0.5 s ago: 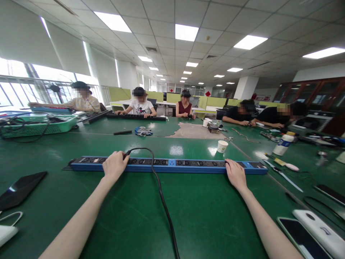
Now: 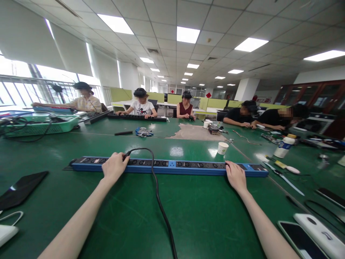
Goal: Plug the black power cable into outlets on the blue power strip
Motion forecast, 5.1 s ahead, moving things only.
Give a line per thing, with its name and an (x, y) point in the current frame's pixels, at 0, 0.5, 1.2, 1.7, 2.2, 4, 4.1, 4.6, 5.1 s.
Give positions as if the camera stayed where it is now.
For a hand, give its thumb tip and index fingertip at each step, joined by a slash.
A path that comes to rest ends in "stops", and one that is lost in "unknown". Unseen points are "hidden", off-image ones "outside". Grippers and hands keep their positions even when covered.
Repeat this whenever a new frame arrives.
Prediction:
black power cable: (157, 187) (157, 187) (157, 188) (157, 189) (158, 190) (144, 212) (147, 216) (147, 215) (145, 213)
left hand: (130, 155)/(125, 157) (129, 155)/(125, 157) (128, 156)/(125, 157) (128, 156)/(125, 157) (130, 146)/(132, 143) (150, 162)/(149, 162) (149, 163)/(149, 163) (151, 165)/(150, 164) (153, 163)/(150, 160)
right hand: (229, 167)/(225, 162) (229, 167)/(225, 162) (229, 167)/(225, 163) (230, 167)/(226, 163) (230, 167)/(226, 163) (166, 246)/(158, 230) (182, 195)/(177, 191) (230, 168)/(226, 164) (230, 169)/(226, 164)

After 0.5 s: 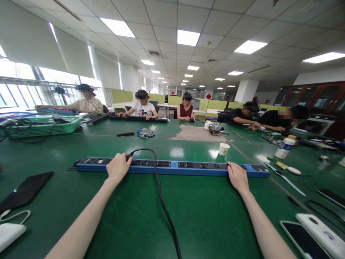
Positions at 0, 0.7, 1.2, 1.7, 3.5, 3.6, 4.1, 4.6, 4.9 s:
black power cable: (160, 187) (160, 188) (160, 189) (162, 189) (148, 211) (151, 215) (151, 214) (149, 212) (149, 203)
left hand: (132, 156)/(128, 157) (132, 157)/(128, 157) (132, 157)/(129, 157) (134, 147)/(136, 143) (153, 162)/(153, 162) (153, 163)/(152, 163) (154, 165)/(154, 164) (156, 163)/(154, 160) (162, 152)/(158, 147)
right hand: (231, 167)/(227, 163) (231, 167)/(227, 163) (231, 167)/(228, 163) (232, 167)/(228, 163) (173, 241)/(164, 227) (187, 194)/(181, 190) (232, 169)/(228, 164) stops

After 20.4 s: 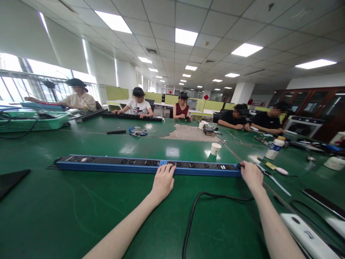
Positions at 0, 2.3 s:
black power cable: (207, 194) (218, 190)
right hand: (243, 166)/(242, 165) (260, 164)/(262, 166)

